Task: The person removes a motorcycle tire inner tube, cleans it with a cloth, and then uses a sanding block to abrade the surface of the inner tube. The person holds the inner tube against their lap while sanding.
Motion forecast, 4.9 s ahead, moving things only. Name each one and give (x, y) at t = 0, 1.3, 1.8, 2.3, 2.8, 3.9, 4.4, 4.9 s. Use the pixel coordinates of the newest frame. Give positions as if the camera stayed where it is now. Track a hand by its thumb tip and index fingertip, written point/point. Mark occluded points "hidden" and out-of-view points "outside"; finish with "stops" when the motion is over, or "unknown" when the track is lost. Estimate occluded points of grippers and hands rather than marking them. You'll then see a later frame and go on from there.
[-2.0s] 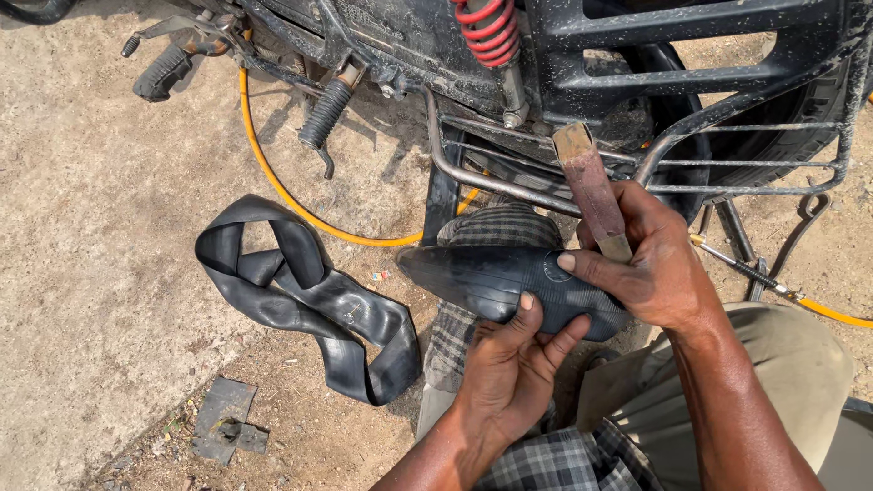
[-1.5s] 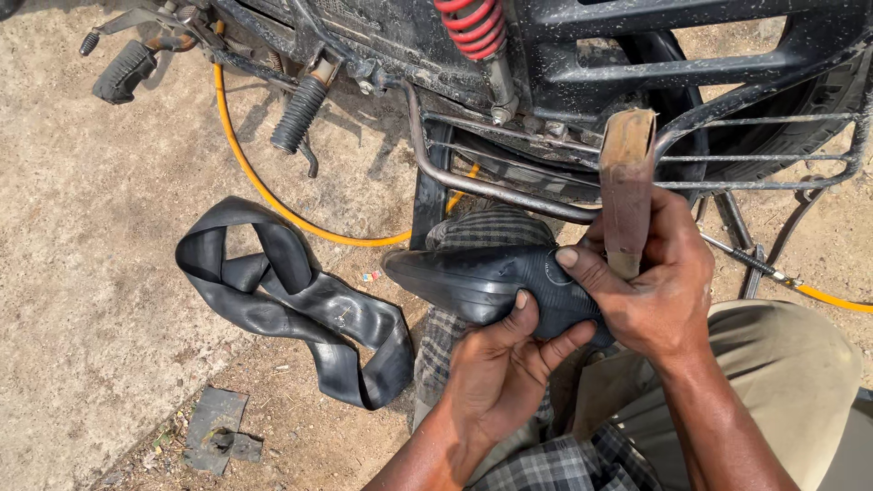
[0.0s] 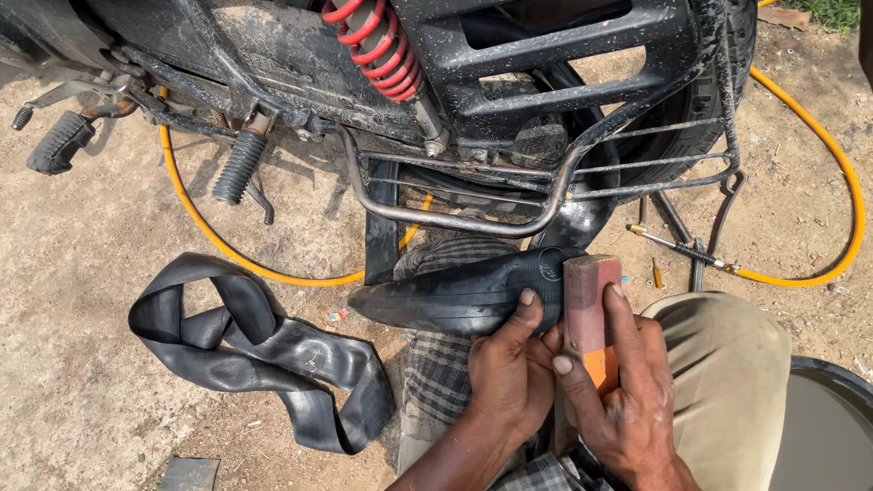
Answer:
black ribbed inner tube: (477, 295) (475, 292) (469, 292) (465, 294) (472, 304) (471, 297) (279, 455) (414, 349)
wooden sanding block: (592, 321) (578, 332) (569, 335) (567, 270) (595, 248) (590, 280) (585, 287) (580, 294)
left hand: (529, 296)/(540, 292) (526, 292)/(530, 281) (529, 293)/(529, 281) (530, 295)/(532, 285) (533, 308)/(538, 300) (546, 294)/(551, 283) outside (349, 361)/(337, 326)
right hand: (569, 365)/(622, 298) (571, 345)/(603, 291) (559, 326)/(589, 271) (557, 306)/(584, 254) (567, 295)/(597, 246) (570, 296)/(591, 250) unknown

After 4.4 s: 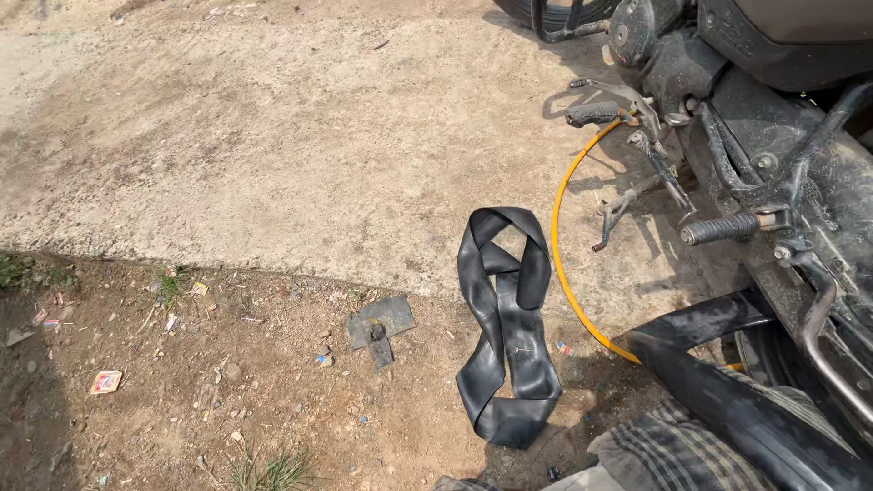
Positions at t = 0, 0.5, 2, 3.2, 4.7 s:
black ribbed inner tube: (743, 416) (798, 468) (761, 463) (748, 473) (751, 471)
left hand: (532, 251)/(517, 225) (729, 411)/(739, 383) outside outside outside

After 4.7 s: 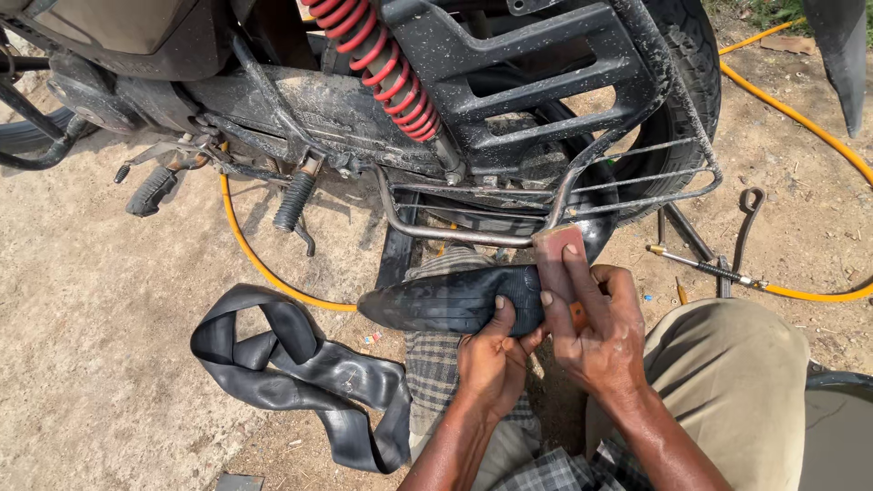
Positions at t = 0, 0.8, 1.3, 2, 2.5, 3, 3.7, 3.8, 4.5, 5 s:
black ribbed inner tube: (464, 300) (462, 291) (461, 302) (485, 241) (516, 245) (618, 327) (627, 344) (629, 352) (553, 385) (572, 355)
wooden sanding block: (562, 277) (546, 298) (563, 256) (557, 369) (591, 333) (708, 365) (687, 368) (683, 366) (509, 295) (544, 273)
left hand: (499, 298)/(524, 293) (496, 294)/(522, 289) (496, 305)/(516, 311) (438, 227)/(468, 223) (487, 245)/(511, 246) (556, 400)/(557, 368) (602, 368)/(587, 373) (603, 367)/(584, 385) (562, 416)/(549, 430) (545, 347)/(557, 360)
right hand: (555, 313)/(576, 265) (546, 320)/(562, 274) (558, 297)/(576, 254) (579, 398)/(536, 312) (607, 347)/(581, 285) (709, 391)/(682, 326) (678, 397)/(664, 325) (673, 395)/(658, 326) (536, 362)/(507, 296) (561, 334)/(541, 259)

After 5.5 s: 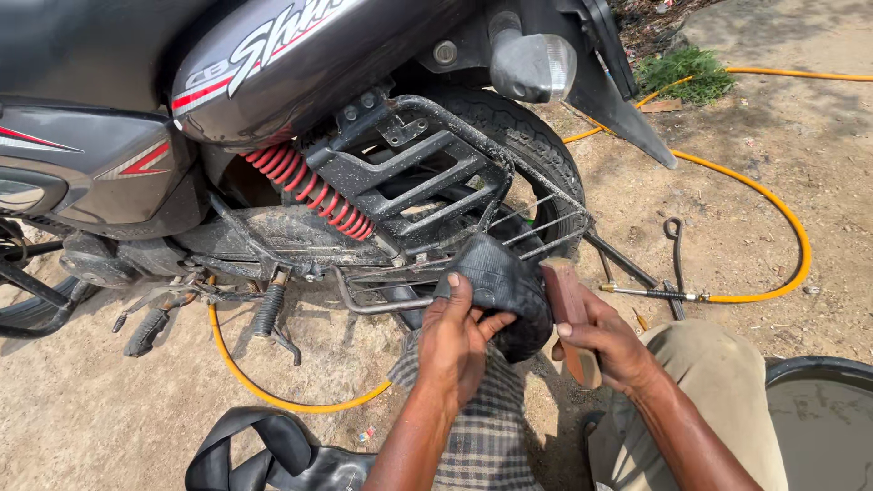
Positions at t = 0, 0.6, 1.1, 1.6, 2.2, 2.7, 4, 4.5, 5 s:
black ribbed inner tube: (499, 282) (536, 317) (520, 356) (553, 337) (522, 359) (542, 322) (535, 304) (531, 309) (515, 296)
wooden sanding block: (570, 319) (629, 297) (613, 366) (626, 317) (563, 316) (630, 349) (622, 328) (600, 334) (585, 319)
left hand: (455, 276)/(484, 284) (515, 332)/(523, 359) (524, 385)/(532, 406) (577, 377)/(576, 382) (542, 367)/(555, 366) (558, 321)/(576, 323) (539, 300)/(571, 302) (539, 309)/(560, 311) (536, 306)/(553, 305)
right hand: (567, 329)/(552, 285) (597, 309)/(612, 270) (590, 370)/(596, 328) (599, 330)/(620, 282) (549, 338)/(559, 294) (628, 343)/(644, 298) (614, 344)/(630, 298) (578, 358)/(592, 307) (573, 343)/(588, 298)

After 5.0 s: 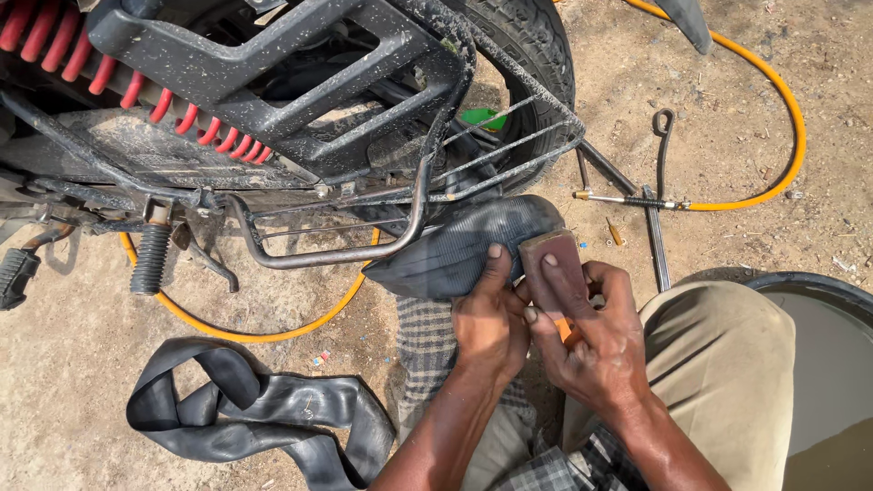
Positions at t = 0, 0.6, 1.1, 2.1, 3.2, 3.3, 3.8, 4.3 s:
black ribbed inner tube: (471, 248) (479, 263) (481, 270) (495, 288) (480, 299) stops
wooden sanding block: (558, 289) (595, 258) (568, 317) (601, 324) (558, 263) stops
left hand: (498, 264)/(519, 260) (510, 270)/(514, 258) (518, 270)/(523, 258) (527, 310)/(520, 284) (541, 339)/(542, 310) (541, 339)/(538, 306) (542, 341)/(538, 300) (545, 339)/(533, 298)
right hand: (540, 316)/(565, 264) (558, 280)/(591, 226) (553, 304)/(577, 251) (609, 319)/(623, 265) (547, 280)/(550, 193) stops

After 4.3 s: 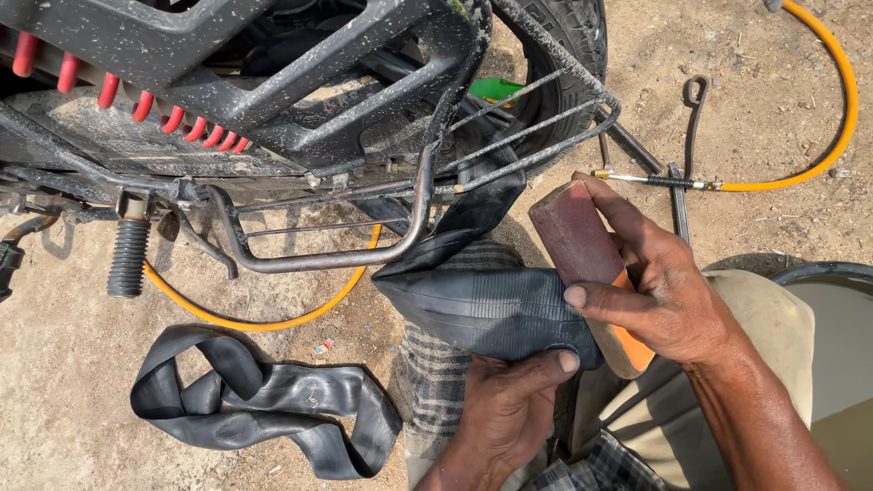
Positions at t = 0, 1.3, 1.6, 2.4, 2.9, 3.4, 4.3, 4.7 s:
black ribbed inner tube: (491, 314) (524, 282) (539, 277) (541, 261) (542, 256) (533, 252) (542, 260) (546, 263)
wooden sanding block: (589, 276) (622, 368) (691, 271) (679, 324) (624, 363) (628, 306) (670, 256) (680, 275)
left hand: (564, 362)/(551, 311) (576, 337)/(582, 328) (591, 330)/(594, 327) (583, 316)/(583, 314) (581, 316)/(582, 311) (584, 313)/(592, 311) (586, 316)/(583, 328) (585, 323)/(593, 317)
right hand: (566, 299)/(577, 194) (612, 371)/(650, 312) (656, 312)/(707, 257) (644, 325)/(689, 271) (620, 346)/(658, 289) (614, 319)/(643, 262) (643, 286)/(681, 232) (646, 291)/(683, 240)

